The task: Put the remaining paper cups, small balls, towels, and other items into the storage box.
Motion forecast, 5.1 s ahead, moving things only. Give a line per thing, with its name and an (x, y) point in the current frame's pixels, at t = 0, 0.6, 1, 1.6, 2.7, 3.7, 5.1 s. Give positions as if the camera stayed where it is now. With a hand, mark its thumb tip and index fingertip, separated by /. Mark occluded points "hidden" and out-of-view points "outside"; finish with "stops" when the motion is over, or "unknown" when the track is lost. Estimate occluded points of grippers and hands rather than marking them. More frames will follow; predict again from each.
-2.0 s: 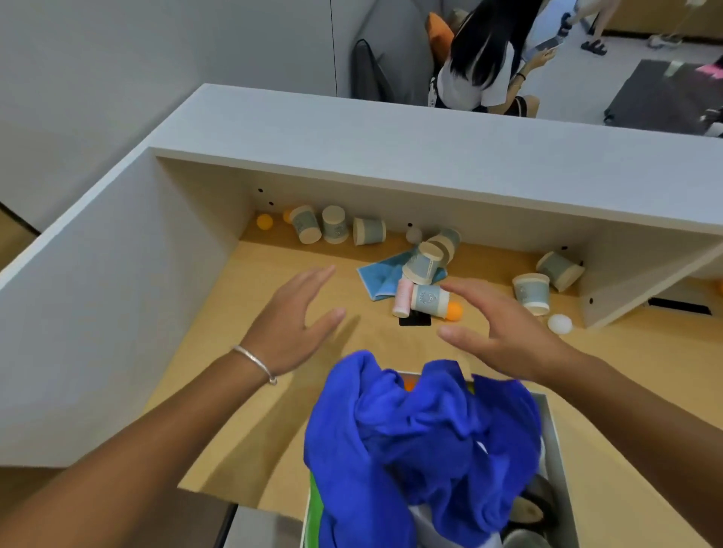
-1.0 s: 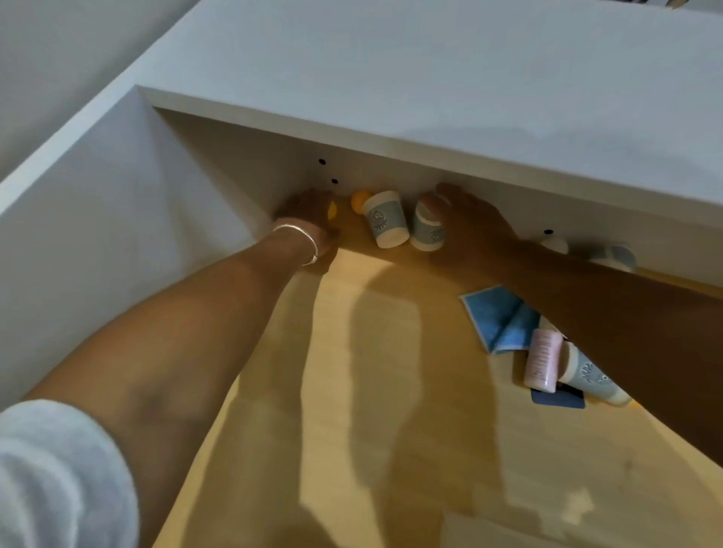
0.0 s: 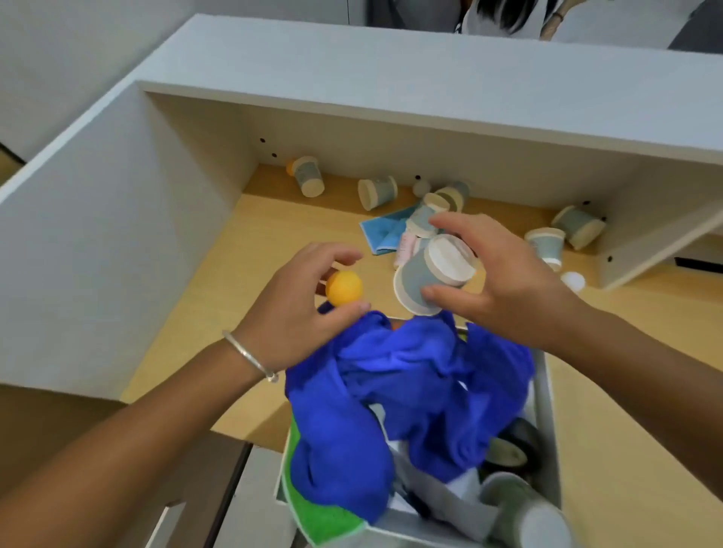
orange ping-pong ball: (345, 288) (415, 521) (423, 533) (412, 510) (412, 510) (412, 510) hidden
blue and white paper cup: (308, 176) (308, 176) (308, 176) (308, 176) (312, 175) (336, 317) (410, 492)
blue and white paper cup: (434, 273) (544, 453) (547, 529) (522, 509) stops
blue and white paper cup: (377, 192) (377, 192) (377, 192) (377, 192) (366, 188) (502, 305) (506, 467)
left hand: (368, 306)/(362, 258) (427, 544)/(432, 484) (421, 521)/(424, 478) (363, 376)/(369, 357) (318, 173)/(306, 159) (342, 347)/(326, 262) outside/(402, 434)
right hand: (426, 293)/(427, 220) (571, 514)/(551, 436) outside/(547, 525) (529, 459)/(516, 389) (369, 204)/(365, 174) (482, 337)/(501, 235) (489, 477)/(497, 424)

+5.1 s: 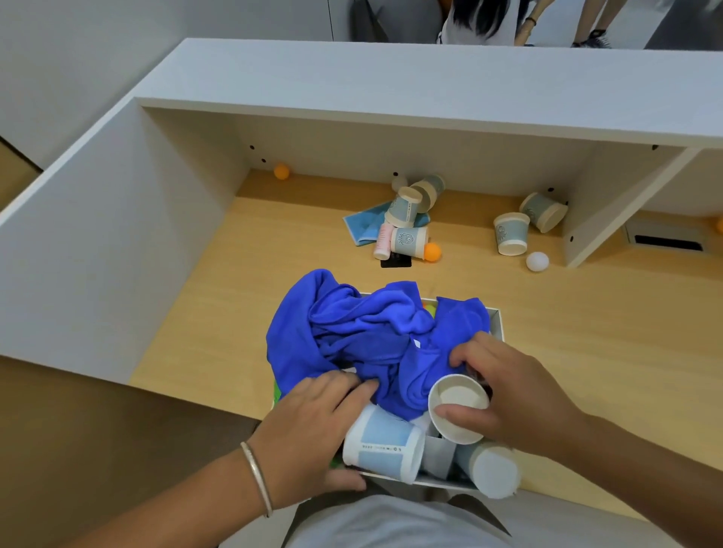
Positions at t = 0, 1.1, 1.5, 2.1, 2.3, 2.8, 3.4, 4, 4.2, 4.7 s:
orange ping-pong ball: (281, 172) (281, 172) (282, 170) (290, 212) (285, 222) (346, 373) (346, 386) stops
blue and white paper cup: (384, 443) hidden hidden hidden (364, 435) stops
blue and white paper cup: (459, 408) hidden hidden hidden hidden (484, 414) stops
white ping-pong ball: (399, 183) (399, 183) (399, 183) (399, 183) (399, 183) (399, 183) (399, 183) (261, 203) (257, 209) (325, 223)
light blue towel: (367, 224) (367, 224) (360, 230) (358, 209) (345, 207) (432, 303) (430, 365) (445, 351) stops
left hand: (370, 493)/(372, 388) (286, 207)/(276, 185) (282, 182)/(283, 163) (296, 220)/(296, 204) (296, 233)/(296, 207) (359, 399)/(362, 355) (325, 356)/(330, 330) (268, 207)/(252, 180) (262, 210)/(247, 194) (326, 218)/(323, 205)
right hand: (441, 414)/(452, 374) (345, 237)/(340, 202) (358, 243)/(350, 212) (354, 227)/(333, 220) (358, 221)/(333, 210) (474, 334)/(427, 326) (417, 410)/(394, 335) (438, 253)/(441, 217) (458, 255)/(463, 222) (427, 266)/(436, 243)

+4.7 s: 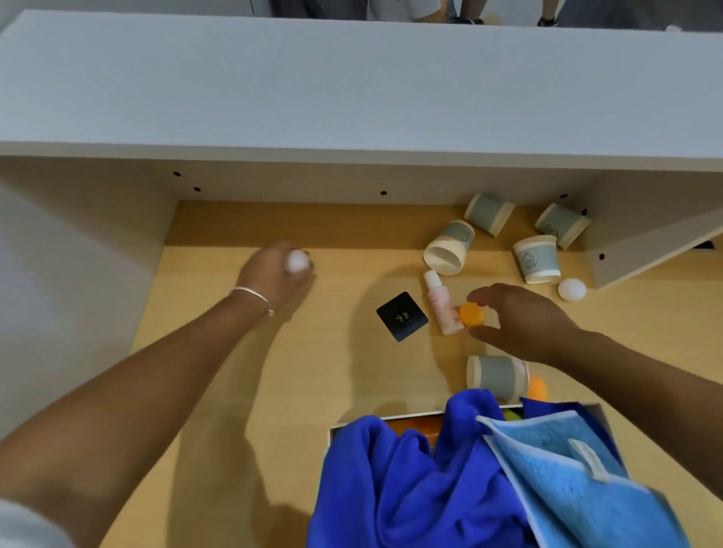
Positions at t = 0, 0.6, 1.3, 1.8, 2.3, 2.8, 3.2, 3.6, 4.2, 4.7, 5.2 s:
white ping-pong ball: (297, 262) (384, 297) outside outside outside outside outside stops
orange ping-pong ball: (471, 314) (471, 307) (471, 300) (471, 300) (471, 300) (471, 300) (471, 300) (471, 300) (472, 308) (489, 320) (548, 368)
small pink bottle: (442, 302) (426, 282) (705, 447) (648, 469) (658, 519) (676, 537) (667, 513) stops
black square card: (402, 316) (402, 316) (402, 316) (402, 316) (402, 316) (402, 316) (402, 316) (402, 316) (413, 326) (405, 329) (414, 361)
left hand: (309, 272)/(300, 251) (385, 309)/(389, 287) outside outside outside outside (487, 423)/(445, 327) (422, 343)/(408, 269) (395, 332)/(409, 309) (396, 341)/(405, 304) (403, 347)/(403, 317)
right hand: (465, 329)/(465, 292) (428, 306)/(438, 287) (702, 485)/(696, 450) (651, 513)/(666, 494) outside outside/(650, 467) (635, 436)/(600, 326) (489, 339)/(466, 280) (492, 334)/(460, 306) (507, 329)/(478, 307) (556, 395)/(526, 344)

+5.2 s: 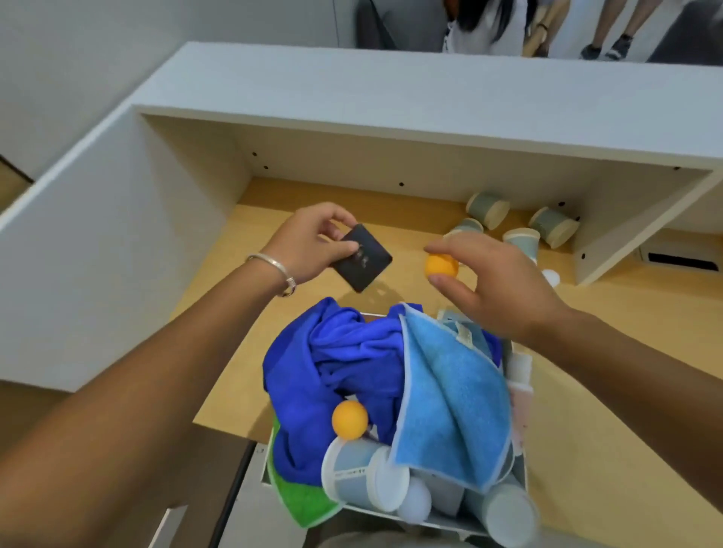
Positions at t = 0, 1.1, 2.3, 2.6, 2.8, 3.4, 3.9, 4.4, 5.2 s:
blue and white paper cup stack: (465, 228) (465, 228) (468, 235) (471, 237) (470, 238) (390, 238) (328, 348) (359, 359) (342, 369)
orange ping-pong ball: (441, 267) (378, 433) (382, 428) stops
black square card: (361, 258) (322, 397) hidden hidden hidden (339, 410) stops
blue and white paper cup: (522, 243) (522, 243) (522, 249) (517, 252) (511, 255) (483, 258) (442, 476) (434, 498) (457, 533)
left hand: (355, 246)/(356, 225) (326, 400)/(334, 383) (478, 253)/(457, 205) (480, 258)/(454, 219) (473, 259)/(449, 230) (389, 285)/(380, 224) (319, 401)/(314, 313) (343, 387)/(359, 325) (344, 396)/(349, 308)
right hand: (433, 274)/(424, 244) (376, 446)/(370, 423) (512, 272)/(529, 224) (515, 278)/(518, 228) (520, 271)/(517, 231) (484, 291)/(492, 225) (453, 527)/(429, 428) (433, 547)/(416, 495) outside/(439, 475)

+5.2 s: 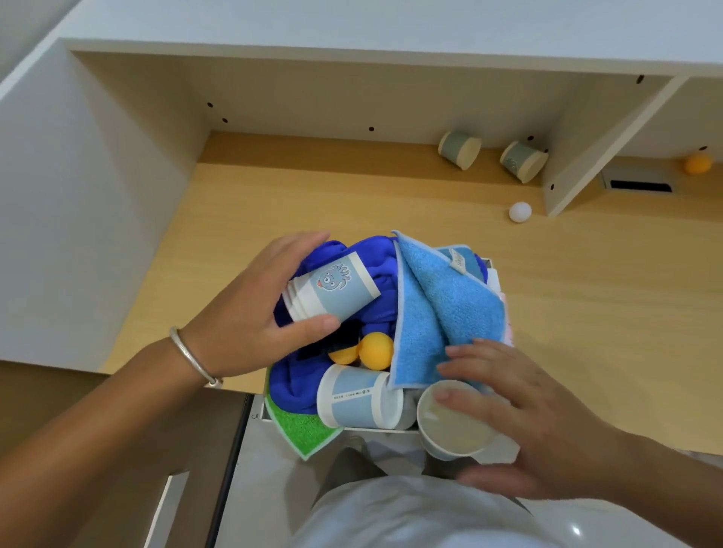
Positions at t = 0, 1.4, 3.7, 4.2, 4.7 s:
blue and white paper cup: (459, 149) (463, 166) (405, 305) (427, 344) (466, 415)
blue and white paper cup: (523, 160) (508, 165) hidden (467, 329) (477, 406)
left hand: (335, 317)/(331, 233) (459, 170)/(474, 146) (442, 351)/(414, 262) (490, 374)/(455, 261) (503, 440)/(501, 346)
right hand: (449, 459)/(434, 380) (505, 181)/(509, 156) unknown

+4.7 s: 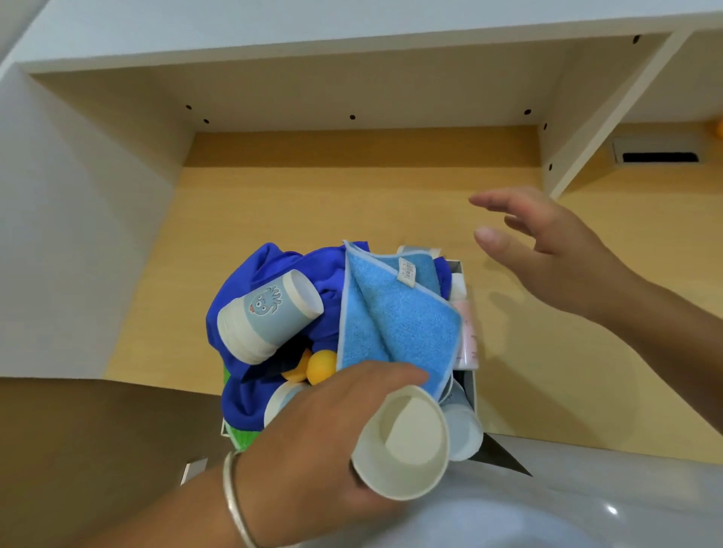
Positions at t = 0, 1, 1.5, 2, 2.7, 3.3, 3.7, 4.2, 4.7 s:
blue and white paper cup: (422, 255) (422, 255) (424, 261) (426, 266) (413, 190) (267, 208) (261, 364) (332, 369) (330, 380)
orange ping-pong ball: (448, 267) (448, 267) (448, 267) (449, 266) (381, 239) (249, 188) hidden hidden hidden
white ping-pong ball: (511, 198) (511, 198) (508, 199) (471, 267) (424, 184) (273, 196) (262, 347) (346, 364) (357, 384)
left hand: (427, 480)/(429, 377) (445, 201)/(457, 159) unknown
right hand: (479, 227)/(469, 196) (495, 229)/(496, 171) (527, 205)/(503, 182) (461, 276)/(462, 264) (415, 211)/(413, 169) (264, 213)/(266, 135) (282, 306)/(290, 234) (360, 357)/(362, 304) (387, 358)/(387, 304)

